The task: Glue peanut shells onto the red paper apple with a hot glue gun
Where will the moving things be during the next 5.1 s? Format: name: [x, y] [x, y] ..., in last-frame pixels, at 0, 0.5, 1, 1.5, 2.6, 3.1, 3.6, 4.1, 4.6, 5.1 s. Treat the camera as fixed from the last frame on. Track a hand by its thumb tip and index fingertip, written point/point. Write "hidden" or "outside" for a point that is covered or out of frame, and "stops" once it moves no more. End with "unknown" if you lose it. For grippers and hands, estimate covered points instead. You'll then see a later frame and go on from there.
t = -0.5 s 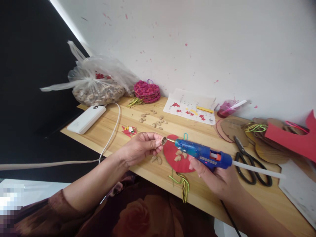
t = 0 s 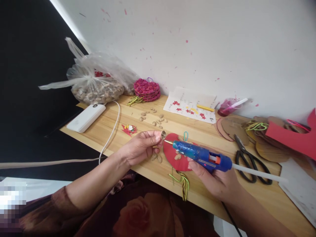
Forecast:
blue hot glue gun: [202, 156] [202, 157] [202, 157] [202, 156] [208, 137] [211, 136] [212, 135] [211, 135] [211, 136] [213, 133]
red paper apple: [178, 155] [178, 155] [178, 155] [178, 155] [178, 155] [178, 155] [189, 151] [185, 144] [186, 144] [194, 160]
tan nut shell: [163, 136] [165, 136] [164, 136] [164, 135] [170, 146] [182, 140] [183, 153] hidden hidden hidden
left hand: [163, 137]/[160, 142] [164, 139]/[161, 142] [164, 138]/[160, 142] [163, 138]/[159, 143] [171, 148]/[167, 146] [183, 141]/[179, 140] [178, 153]/[179, 154] [197, 171]/[193, 171] [196, 170]/[193, 171] [188, 163]/[188, 166]
right hand: [190, 163]/[188, 160] [189, 162]/[185, 156] [189, 162]/[188, 161] [190, 162]/[188, 160] [198, 138]/[193, 140] [202, 133]/[196, 138] [201, 134]/[197, 138] [202, 133]/[198, 143] [200, 135]/[197, 144] [204, 133]/[200, 139]

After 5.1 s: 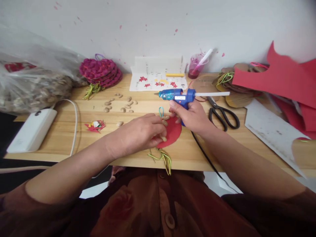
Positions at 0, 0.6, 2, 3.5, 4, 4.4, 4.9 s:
red paper apple: [169, 132] [170, 133] [169, 133] [162, 130] stops
left hand: [163, 138]/[164, 140] [165, 133]/[167, 138] [162, 133]/[166, 135] [153, 126]/[158, 125] [133, 146]/[138, 146] [139, 147]/[142, 148] [134, 147]/[138, 148]
right hand: [170, 101]/[171, 110] [167, 103]/[168, 110] [166, 107]/[165, 110] [167, 107]/[167, 110] [169, 103]/[171, 108] stops

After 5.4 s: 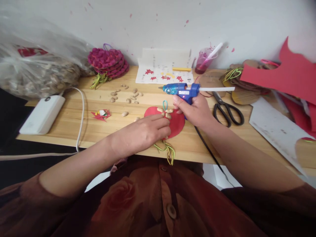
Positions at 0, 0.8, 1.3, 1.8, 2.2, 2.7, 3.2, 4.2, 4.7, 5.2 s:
tan nut shell: hidden hidden [134, 136] [138, 136] [140, 135] hidden hidden hidden [135, 128] hidden
left hand: [167, 136]/[168, 139] [150, 128]/[155, 130] [132, 137]/[135, 133] [138, 137]/[140, 136] [130, 132]/[134, 130] [139, 138]/[143, 135] [138, 139]/[143, 135] [134, 121]/[134, 119] [129, 132]/[135, 127] [133, 130]/[136, 127]

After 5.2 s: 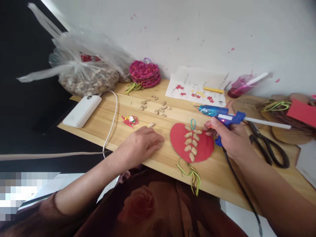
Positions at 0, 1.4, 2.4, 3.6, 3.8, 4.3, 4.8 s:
left hand: [160, 144]/[162, 142] [159, 113]/[161, 113] [147, 95]/[152, 96] [169, 108]/[172, 106] [173, 110]/[172, 110] [169, 113]/[169, 110] [175, 122]/[174, 119]

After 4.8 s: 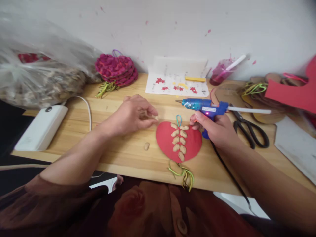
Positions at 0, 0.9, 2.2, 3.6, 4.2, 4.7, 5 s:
blue hot glue gun: [207, 108] [207, 110] [206, 110] [206, 110] [219, 115] [200, 135] [197, 138]
red paper apple: [179, 142] [179, 142] [179, 142] [179, 142] [179, 142] [173, 143] [173, 145]
tan nut shell: [157, 118] [178, 159] [178, 160] [177, 160] hidden hidden hidden
left hand: [159, 123]/[157, 120] [174, 160]/[176, 156] [169, 154]/[174, 151] [174, 156]/[172, 158] [174, 157]/[173, 159] [172, 158]/[170, 160] [171, 160]/[169, 162]
right hand: [195, 112]/[193, 119] [196, 114]/[194, 121] [195, 114]/[194, 120] [193, 115]/[193, 121] [207, 123]/[199, 132] [199, 144]/[192, 151] [195, 150]/[189, 154]

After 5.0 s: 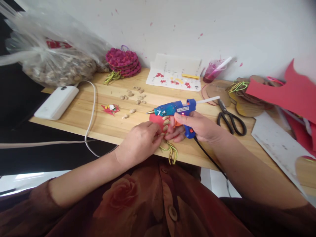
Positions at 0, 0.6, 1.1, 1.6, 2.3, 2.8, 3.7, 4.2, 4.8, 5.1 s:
blue hot glue gun: [178, 109] [187, 100] [193, 95] [201, 90] [197, 102] stops
red paper apple: [163, 123] [159, 118] [164, 117] [164, 114] stops
tan nut shell: hidden [153, 125] [152, 116] [153, 101] [152, 100] stops
left hand: [160, 135]/[158, 136] [152, 126]/[148, 128] [154, 116]/[150, 118] [154, 101]/[150, 108] [150, 98]/[148, 107] stops
right hand: [174, 114]/[173, 125] [183, 102]/[180, 115] [185, 96]/[183, 107] [191, 94]/[185, 105] [187, 108]/[181, 119] [185, 109]/[182, 121] stops

